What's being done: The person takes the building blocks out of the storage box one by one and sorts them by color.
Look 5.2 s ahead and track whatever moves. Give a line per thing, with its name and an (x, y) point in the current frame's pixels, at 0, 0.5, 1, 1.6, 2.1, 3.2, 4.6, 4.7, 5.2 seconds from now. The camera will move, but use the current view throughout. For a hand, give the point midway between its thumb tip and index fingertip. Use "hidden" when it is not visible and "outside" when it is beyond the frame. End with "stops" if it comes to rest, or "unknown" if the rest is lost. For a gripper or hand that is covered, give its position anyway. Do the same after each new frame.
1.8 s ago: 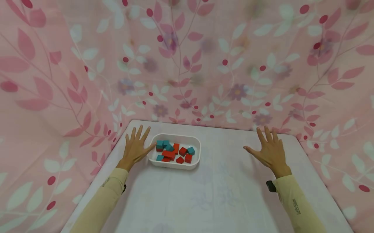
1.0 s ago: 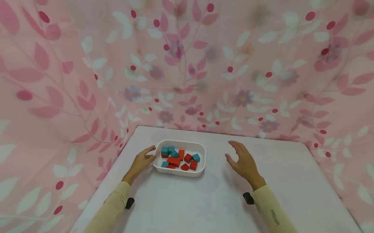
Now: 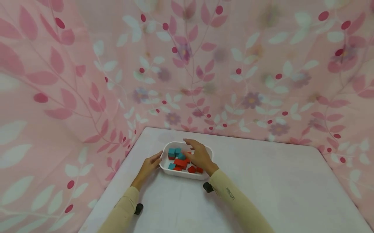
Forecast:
teal cube block: (171, 151) (171, 151) (171, 152) (181, 145) (208, 137) (225, 160) hidden hidden (225, 163)
right hand: (181, 146) (170, 151) (170, 152) (180, 145) (207, 138) (225, 161) (204, 154) (201, 156) (200, 163)

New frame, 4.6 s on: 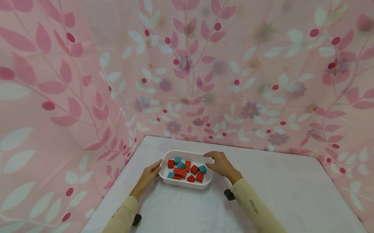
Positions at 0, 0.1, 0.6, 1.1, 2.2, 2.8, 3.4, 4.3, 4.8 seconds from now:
teal cube block: (202, 169) (202, 169) (202, 168) (201, 169) (221, 157) (232, 167) (231, 171) stops
right hand: (204, 161) (200, 164) (200, 171) (199, 172) (218, 159) (230, 168) (228, 172) (211, 158) (182, 160)

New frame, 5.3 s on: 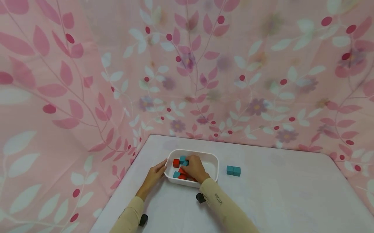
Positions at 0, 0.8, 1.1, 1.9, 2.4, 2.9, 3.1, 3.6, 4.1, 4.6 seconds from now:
teal cube block: (186, 163) (195, 159) (213, 158) (246, 169) (245, 172) stops
right hand: (182, 164) (191, 161) (213, 160) (244, 170) (243, 172) (241, 173) (241, 172) (232, 163) (203, 156) (188, 158)

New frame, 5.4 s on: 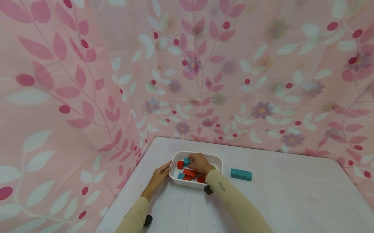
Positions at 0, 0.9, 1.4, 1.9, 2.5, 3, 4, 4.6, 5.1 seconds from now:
teal cube block: (187, 162) (188, 162) (194, 163) (211, 157) (242, 161) (257, 170) (256, 176) stops
right hand: (186, 163) (185, 163) (192, 163) (209, 158) (240, 162) (257, 170) (255, 177) (255, 177) (254, 173)

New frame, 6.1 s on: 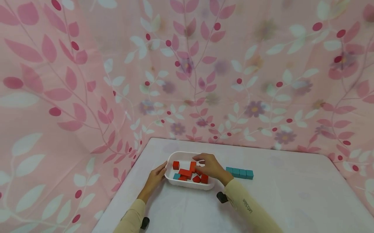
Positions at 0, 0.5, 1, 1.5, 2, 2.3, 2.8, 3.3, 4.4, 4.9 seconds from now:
teal cube block: (176, 176) (176, 176) (176, 176) (176, 176) (175, 176) (175, 174) (182, 169) (198, 162) (247, 165) (261, 172)
right hand: (192, 164) (179, 171) (173, 175) (171, 177) (172, 179) (171, 177) (177, 170) (193, 163) (243, 166) (257, 172)

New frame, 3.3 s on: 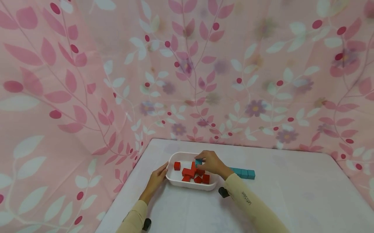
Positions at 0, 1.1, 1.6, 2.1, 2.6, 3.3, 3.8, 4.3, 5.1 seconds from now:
teal cube block: (199, 162) (248, 164) (262, 171) (259, 173) (259, 175) stops
right hand: (194, 164) (244, 166) (258, 172) (256, 174) (255, 175) (255, 176) (255, 175) (250, 168) (206, 164)

